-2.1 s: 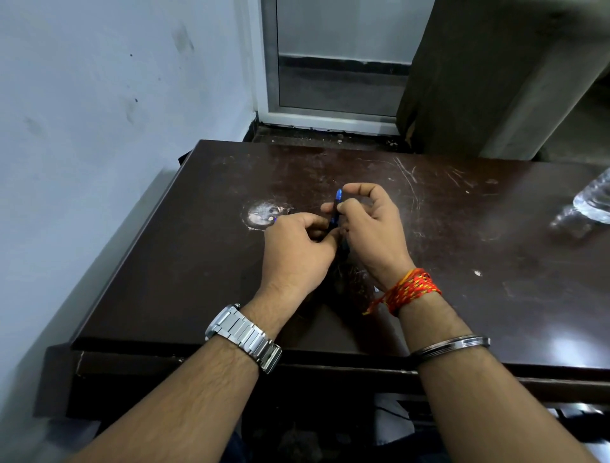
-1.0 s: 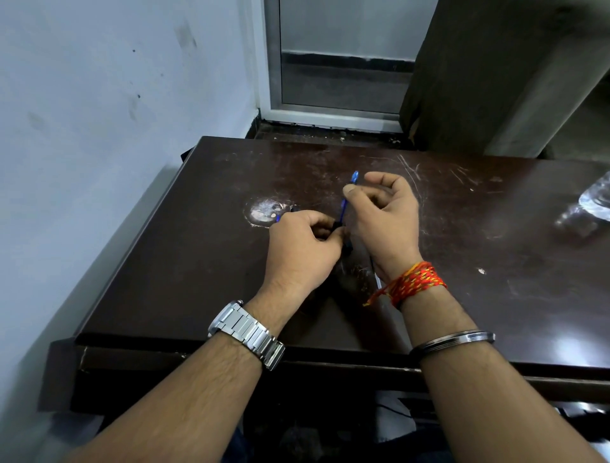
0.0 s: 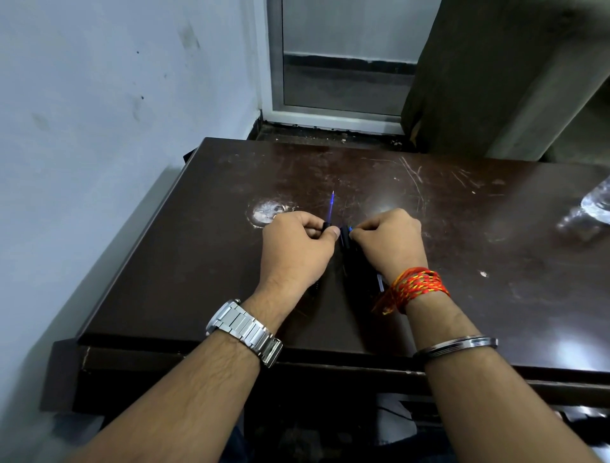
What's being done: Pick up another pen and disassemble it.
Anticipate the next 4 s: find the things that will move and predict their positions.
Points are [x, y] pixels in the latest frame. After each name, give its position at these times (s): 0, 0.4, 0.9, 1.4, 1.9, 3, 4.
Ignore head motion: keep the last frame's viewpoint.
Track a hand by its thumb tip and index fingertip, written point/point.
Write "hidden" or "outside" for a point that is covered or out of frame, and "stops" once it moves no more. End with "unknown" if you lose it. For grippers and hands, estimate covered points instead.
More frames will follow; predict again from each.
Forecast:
black pen barrel: [325, 231] [328, 231] [337, 239] [327, 238] [332, 238] [320, 234] [313, 233]
black pen grip with blue tip: [352, 233] [362, 240] stops
blue ink refill: [331, 207] [333, 207] [355, 203] [377, 218] [373, 234] [335, 233] [387, 256]
left hand: [338, 224]/[331, 232] [341, 226]/[334, 233] [348, 237]/[347, 240] [335, 232]/[333, 250] [337, 236]/[337, 256] [335, 234]/[332, 250] [330, 227]/[324, 250]
right hand: [358, 225]/[350, 230] [376, 208]/[370, 218] [357, 192]/[353, 205] [376, 208]/[372, 204] [367, 222]/[366, 219] [331, 228]/[333, 232] [382, 237]/[395, 240]

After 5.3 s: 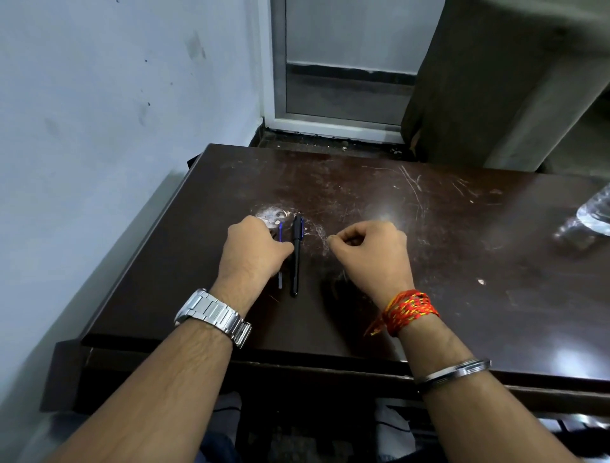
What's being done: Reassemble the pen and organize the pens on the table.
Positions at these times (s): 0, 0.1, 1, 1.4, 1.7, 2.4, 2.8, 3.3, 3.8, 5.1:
black pen barrel: [273, 233] [273, 233] [318, 236] [313, 225] [312, 225] [332, 247] [334, 251] [325, 244] [326, 245] [320, 258]
black pen grip with blue tip: [363, 246] [363, 246] [363, 246] [363, 246] [363, 246] [360, 198] [355, 183] [331, 204] [332, 209] [322, 211]
blue ink refill: [280, 254] [281, 252] [352, 186] [322, 201] [317, 197] [339, 216] [343, 218] hidden hidden hidden
left hand: [284, 244]/[270, 251] [286, 239]/[272, 251] [321, 244]/[336, 242] [321, 230]/[336, 227] [322, 225]/[330, 217] [343, 254]/[344, 237] [347, 259]/[346, 244] [337, 245]/[337, 231] [335, 243]/[334, 229] [337, 239]/[311, 218]
right hand: [333, 234]/[333, 246] [325, 233]/[327, 245] [358, 174]/[350, 179] [333, 192]/[330, 213] [371, 224]/[363, 235] [361, 197]/[357, 213] [355, 185]/[351, 190] [332, 205]/[326, 219] [329, 212]/[334, 228] [317, 214]/[319, 219]

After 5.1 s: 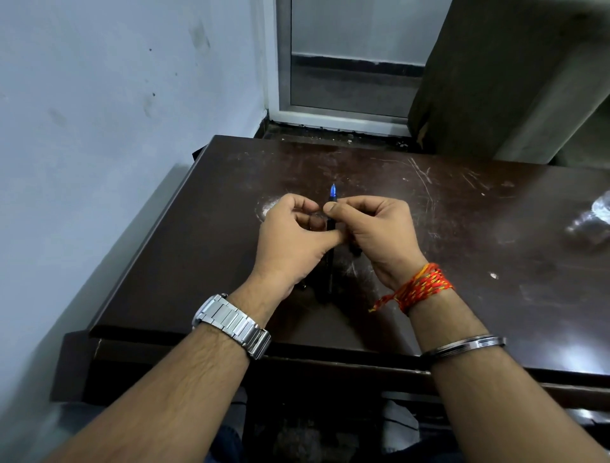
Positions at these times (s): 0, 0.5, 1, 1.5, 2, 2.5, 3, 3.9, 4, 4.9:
black pen grip with blue tip: [332, 201] [332, 200] [332, 203] [331, 206] [333, 207] [327, 209] [334, 218] hidden hidden hidden
black pen cap with blue clip: hidden hidden hidden hidden hidden [353, 241] [356, 192] [342, 193] [335, 200] [334, 207]
left hand: [346, 231]/[320, 209] [346, 230]/[320, 210] [340, 233]/[323, 214] [340, 238]/[320, 215] [332, 239]/[319, 224] [345, 234]/[316, 222] [349, 248]/[327, 233] [348, 240]/[330, 221] [346, 235]/[326, 218] [333, 233]/[326, 250]
right hand: [327, 205]/[329, 210] [326, 205]/[329, 210] [326, 209]/[327, 212] [324, 216]/[324, 218] [323, 217]/[328, 223] [348, 211]/[354, 229] [353, 195]/[350, 202] [340, 198]/[337, 204] [329, 205]/[330, 209] [331, 216]/[322, 187]

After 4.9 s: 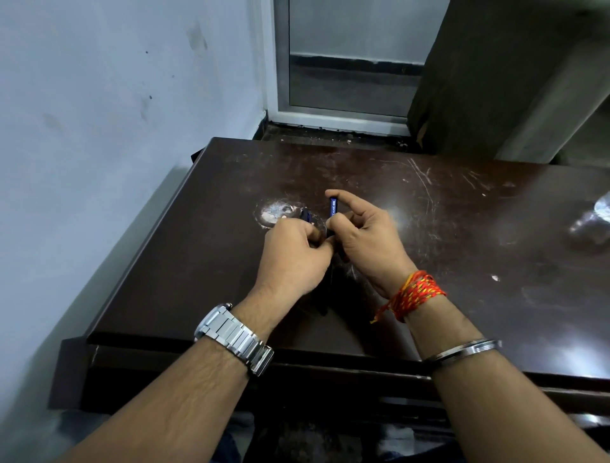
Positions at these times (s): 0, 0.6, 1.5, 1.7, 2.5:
black pen barrel: [328, 254] [280, 244] [293, 250] stops
black pen cap with blue clip: [333, 210] [283, 215] [294, 221] stops
blue ink refill: hidden hidden [383, 256] [383, 256] [365, 252]
left hand: [332, 236]/[325, 254] [292, 222]/[281, 235] [304, 226]/[293, 236] [304, 228]/[294, 237] [316, 239]/[297, 244]
right hand: [330, 219]/[321, 190] [330, 218]/[337, 208] [307, 244]/[303, 249] [307, 238]/[304, 245] [360, 228]/[364, 237]

